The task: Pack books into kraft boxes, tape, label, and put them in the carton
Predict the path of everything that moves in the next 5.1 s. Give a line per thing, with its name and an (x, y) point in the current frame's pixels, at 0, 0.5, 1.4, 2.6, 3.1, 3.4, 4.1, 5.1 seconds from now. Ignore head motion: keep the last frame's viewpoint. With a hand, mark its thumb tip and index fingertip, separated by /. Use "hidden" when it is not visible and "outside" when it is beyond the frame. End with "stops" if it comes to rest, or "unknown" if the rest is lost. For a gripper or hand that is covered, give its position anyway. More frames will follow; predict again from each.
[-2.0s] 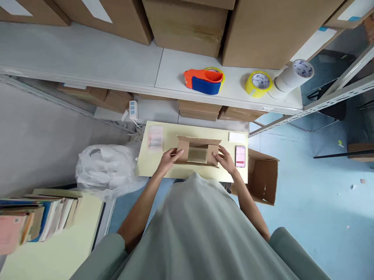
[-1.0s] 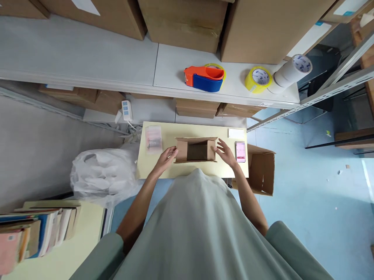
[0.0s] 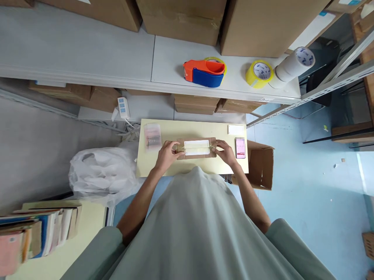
orange and blue tape dispenser: (205, 72) (205, 72) (205, 72) (205, 72) (203, 74) (203, 74) (192, 135) (193, 149)
left hand: (183, 153)/(180, 145) (184, 148)/(183, 143) (183, 148)/(182, 144) (180, 145)/(180, 142) (178, 88)/(181, 80) (171, 102)/(173, 95) (149, 142)/(152, 130) (164, 148)/(168, 153)
right hand: (212, 148)/(212, 146) (214, 147)/(215, 146) (214, 146)/(215, 145) (218, 143)/(218, 143) (200, 81)/(209, 69) (198, 83)/(209, 71) (184, 151)/(192, 137) (178, 153)/(204, 152)

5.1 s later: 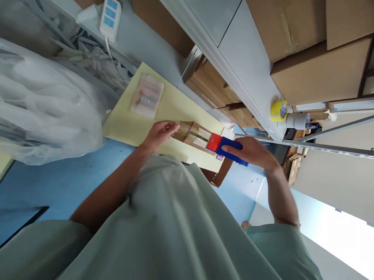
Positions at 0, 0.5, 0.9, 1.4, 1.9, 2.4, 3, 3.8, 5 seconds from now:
small kraft box: (195, 137) (195, 137) (195, 138) (197, 141) (199, 140) (197, 141) (197, 142) (200, 144) (195, 141)
orange and blue tape dispenser: (225, 148) (214, 139) (210, 137) (212, 141) (217, 146) (210, 147) (208, 148) (234, 159) (213, 153)
left hand: (185, 128)/(180, 133) (186, 128)/(182, 132) (185, 131)/(182, 131) (193, 142)/(199, 132) (190, 141)/(195, 133) (192, 140)/(191, 129) (190, 134)/(188, 133) (188, 134)/(185, 133) (182, 134)/(179, 134)
right hand: (217, 147)/(235, 156) (209, 136)/(225, 145) (204, 134)/(223, 144) (205, 137)/(224, 148) (213, 144)/(227, 153) (209, 145)/(216, 148) (211, 147)/(213, 147) (237, 159)/(240, 166) (213, 155)/(214, 156)

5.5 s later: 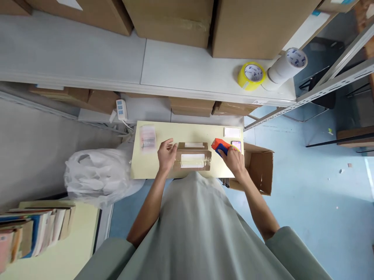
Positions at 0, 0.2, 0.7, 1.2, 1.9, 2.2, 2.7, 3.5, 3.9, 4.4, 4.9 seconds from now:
small kraft box: (193, 158) (193, 158) (193, 158) (193, 158) (192, 156) (190, 154) (191, 144) (192, 144) (190, 147) (190, 148) (188, 145)
orange and blue tape dispenser: (224, 148) (220, 122) (199, 71) (197, 75) stops
left hand: (175, 144)/(173, 140) (187, 125)/(189, 120) (179, 96)/(185, 90) (169, 154)/(168, 151) (181, 158)/(178, 160) (175, 156)/(175, 162) (174, 160)/(177, 156) (173, 142)/(171, 136) (175, 149)/(171, 148) (172, 155)/(170, 155) (176, 154)/(167, 147)
right hand: (220, 151)/(228, 152) (217, 128)/(226, 126) (197, 80)/(201, 70) (207, 135)/(215, 125) (205, 159)/(207, 159) (207, 158)/(207, 158) (207, 155)/(206, 162) (209, 145)/(211, 142) (210, 150)/(210, 150) (207, 140)/(206, 135) (201, 144)/(205, 129)

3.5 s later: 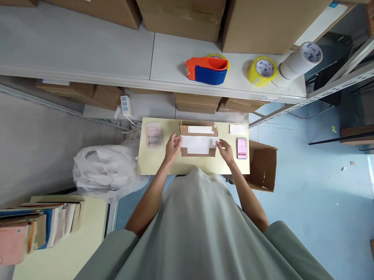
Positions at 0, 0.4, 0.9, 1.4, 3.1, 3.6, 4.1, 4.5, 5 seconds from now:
pink book in plastic sleeve: (154, 134) (154, 134) (154, 134) (154, 134) (154, 134) (160, 132) (170, 130) (182, 127) (215, 139)
left hand: (181, 138)/(177, 132) (182, 146)/(178, 144) (179, 151)/(178, 151) (183, 150)/(174, 143) (160, 141)/(164, 139) unknown
right hand: (216, 141)/(218, 139) (217, 146)/(216, 147) (214, 137)/(213, 132) (207, 140)/(212, 126) (218, 128)/(221, 133) (221, 144)/(224, 149) (212, 140)/(214, 143) (196, 139)/(196, 136) (212, 143)/(210, 142)

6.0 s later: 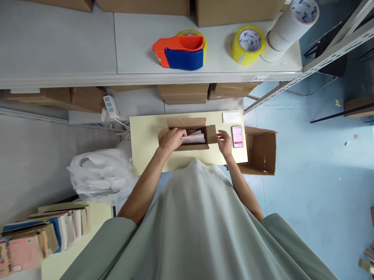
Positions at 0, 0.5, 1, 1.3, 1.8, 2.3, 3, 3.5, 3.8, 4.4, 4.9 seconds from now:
small kraft box: (190, 135) (190, 135) (188, 136) (188, 134) (188, 136) (189, 136) (191, 140) (190, 141) (188, 141) (143, 147) (143, 147)
orange and blue tape dispenser: (180, 52) (180, 52) (180, 52) (180, 52) (180, 52) (180, 52) (180, 52) (180, 52) (180, 52) (184, 51) (174, 112)
pink book in plastic sleeve: (193, 138) (181, 136) (181, 136) (181, 136) (181, 136) hidden hidden hidden hidden hidden hidden
left hand: (183, 139)/(187, 138) (169, 143)/(155, 131) (182, 150)/(173, 131) (176, 140)/(167, 126) (176, 140)/(170, 125) (175, 142)/(172, 134) (177, 144)/(175, 138) (175, 144)/(174, 139) (174, 140)/(173, 134) (139, 92)/(145, 80) (125, 133)/(121, 116)
right hand: (216, 136)/(217, 131) (212, 135)/(213, 134) (195, 148)/(199, 140) (202, 137)/(202, 133) (204, 137)/(207, 122) (205, 137)/(205, 131) (205, 138)/(206, 138) (205, 137)/(209, 141) (204, 129)/(209, 131) (170, 60)/(186, 46) (166, 127)/(178, 111)

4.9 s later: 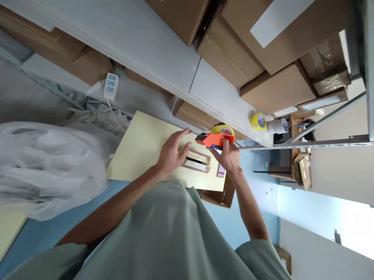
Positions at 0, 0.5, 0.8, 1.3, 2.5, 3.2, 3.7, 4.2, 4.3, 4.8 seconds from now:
small kraft box: (196, 160) (196, 160) (196, 160) (196, 160) (196, 160) (196, 160) (196, 160) (183, 158) (183, 157) (188, 159)
orange and blue tape dispenser: (216, 139) (209, 153) (206, 155) (205, 159) (197, 175) (208, 173) (193, 158) (191, 158) (192, 159) (193, 162)
left hand: (190, 142)/(192, 129) (185, 159)/(188, 152) (186, 161)/(184, 155) (184, 164)/(184, 160) (175, 173)/(178, 170) (175, 162)/(173, 163) unknown
right hand: (207, 147)/(218, 140) (201, 161)/(209, 153) (197, 163)/(207, 157) (195, 169)/(205, 159) (195, 185)/(199, 170) (199, 176)/(214, 178) (186, 158)/(202, 164) (184, 159)/(200, 162) (185, 160)/(201, 163) (186, 164)/(202, 165)

